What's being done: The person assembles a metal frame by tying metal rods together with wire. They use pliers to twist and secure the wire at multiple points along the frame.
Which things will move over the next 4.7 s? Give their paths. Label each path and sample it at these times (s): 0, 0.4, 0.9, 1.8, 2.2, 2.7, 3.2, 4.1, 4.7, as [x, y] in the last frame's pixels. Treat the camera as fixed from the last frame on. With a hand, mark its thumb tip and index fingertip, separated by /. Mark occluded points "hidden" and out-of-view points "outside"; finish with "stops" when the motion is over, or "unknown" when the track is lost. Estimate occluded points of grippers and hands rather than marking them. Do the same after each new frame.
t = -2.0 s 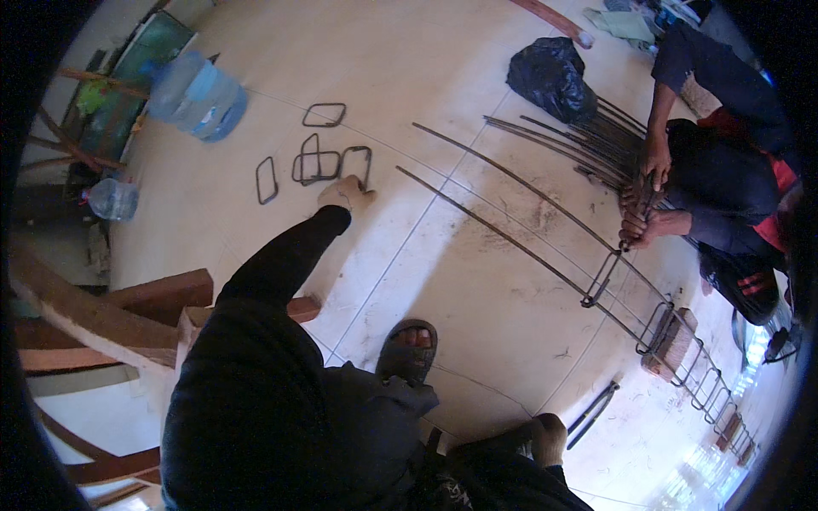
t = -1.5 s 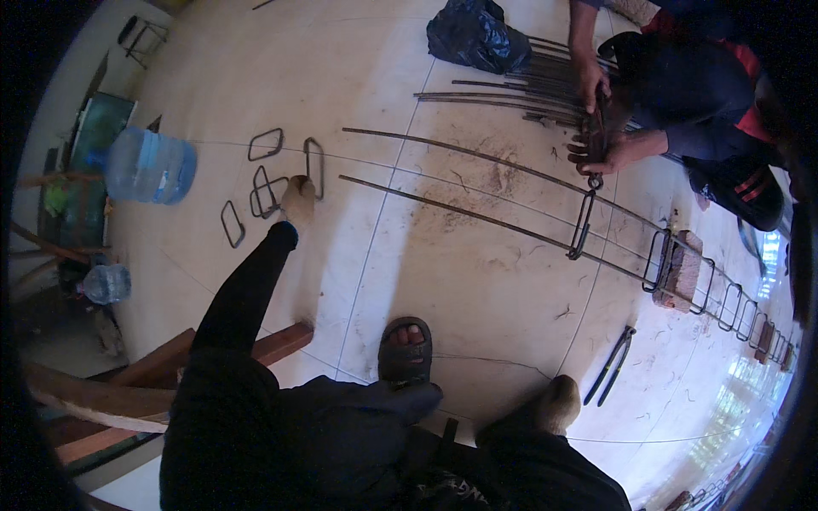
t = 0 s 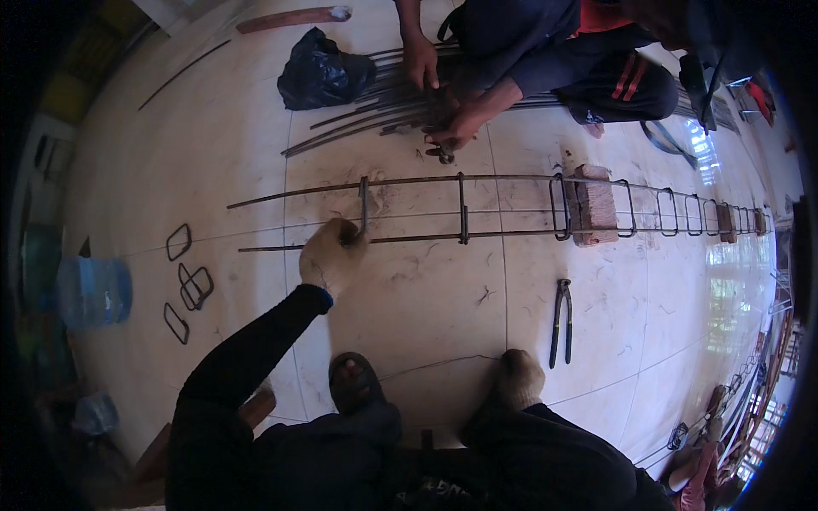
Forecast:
rectangular steel stirrup: [364, 208] [356, 213] [333, 213] stops
thin tie wire: [441, 364] [446, 355] [442, 353] [464, 293] [451, 318] [363, 276] [343, 282] [322, 243] [359, 229]
left hand: [358, 233]/[349, 229] [355, 208]/[350, 207] [327, 211]/[317, 205] [435, 314]/[431, 323] [437, 310]/[440, 346] [354, 313]/[350, 335] [334, 310]/[335, 335] [316, 238]/[327, 261] [354, 215]/[350, 222]
right hand: [505, 358]/[506, 358] [501, 358]/[504, 354] [491, 347]/[492, 342] [497, 299]/[484, 291] [461, 314]/[453, 302] [379, 293]/[413, 254] [367, 246]/[422, 197] stops

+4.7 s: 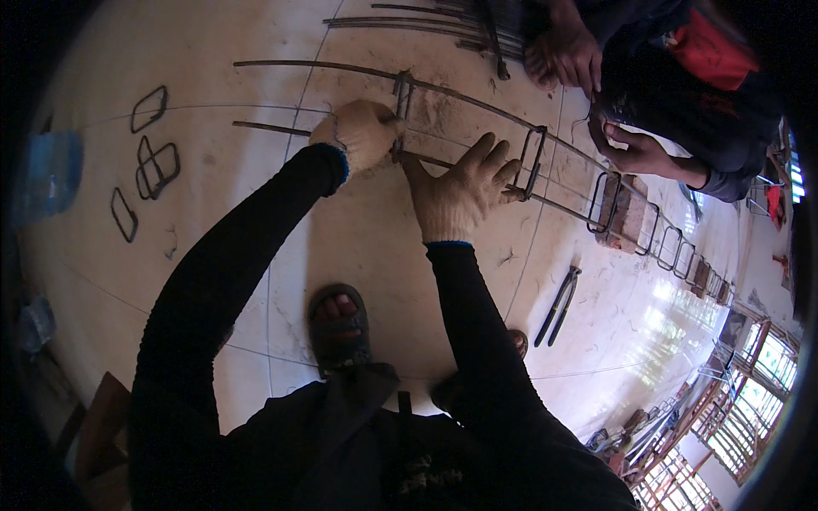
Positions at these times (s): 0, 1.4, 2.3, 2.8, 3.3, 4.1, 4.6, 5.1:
thin tie wire: [397, 143] [397, 180] [401, 173] [394, 191] [385, 177] [384, 168] [373, 165] [383, 154]
left hand: [402, 124]/[386, 129] [379, 210]/[404, 245] [391, 209]/[399, 234] [396, 153]/[402, 131] [389, 146]/[393, 137] [378, 158]/[381, 148] [373, 158]/[386, 151] [367, 151]/[374, 147]
right hand: [406, 159]/[495, 140] [411, 202]/[397, 197] [399, 186]/[399, 190] [395, 172]/[399, 166] [390, 166]/[386, 165] [384, 177]/[373, 178] [370, 182]/[372, 176] [390, 161]/[394, 153]

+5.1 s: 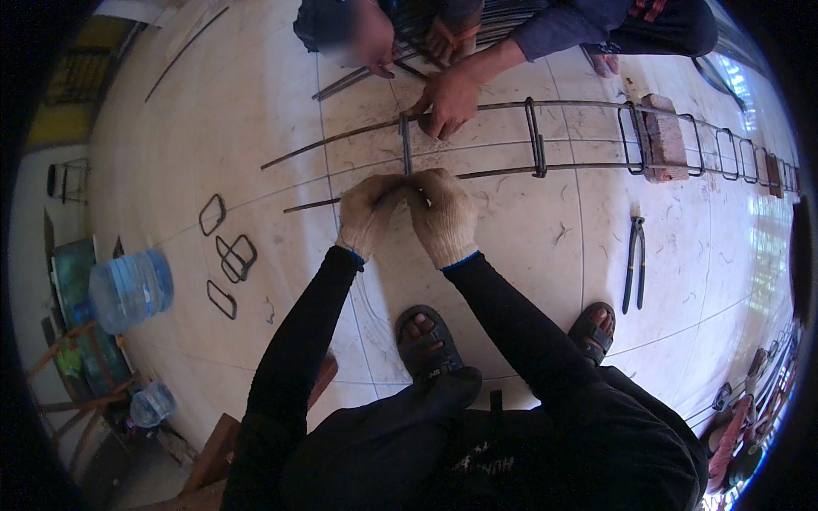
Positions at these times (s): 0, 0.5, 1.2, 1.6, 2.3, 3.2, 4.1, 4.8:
left hand: [394, 189]/[400, 183] [402, 177]/[399, 172] [396, 168]/[391, 167] [395, 169]/[395, 169] [398, 165]/[396, 163] [404, 166]/[398, 168] [395, 187]/[384, 178] [399, 190]/[398, 182]
right hand: [413, 190]/[414, 182] [421, 199]/[423, 196] [408, 205]/[432, 183] [415, 198]/[436, 173] [415, 185]/[418, 173] [404, 204]/[409, 186] [406, 184]/[402, 187] [415, 193]/[422, 196]

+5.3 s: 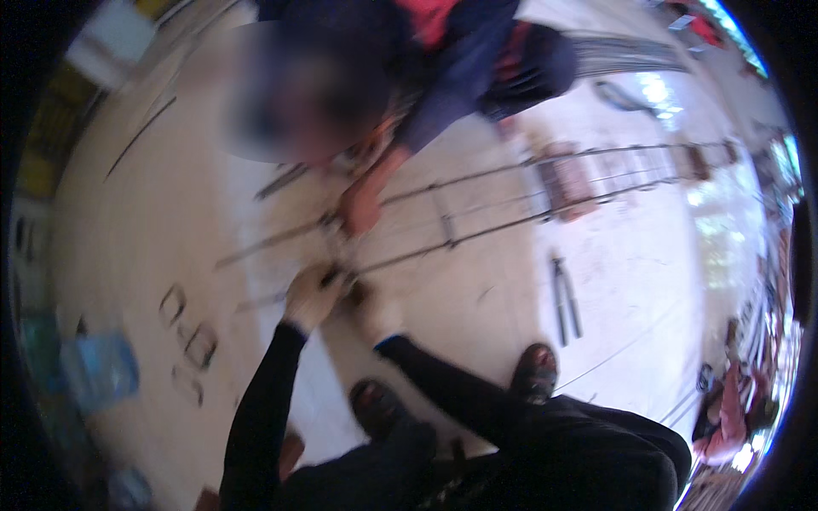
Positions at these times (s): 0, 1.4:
right hand: [352, 295]/[356, 287] [346, 304]/[342, 297]

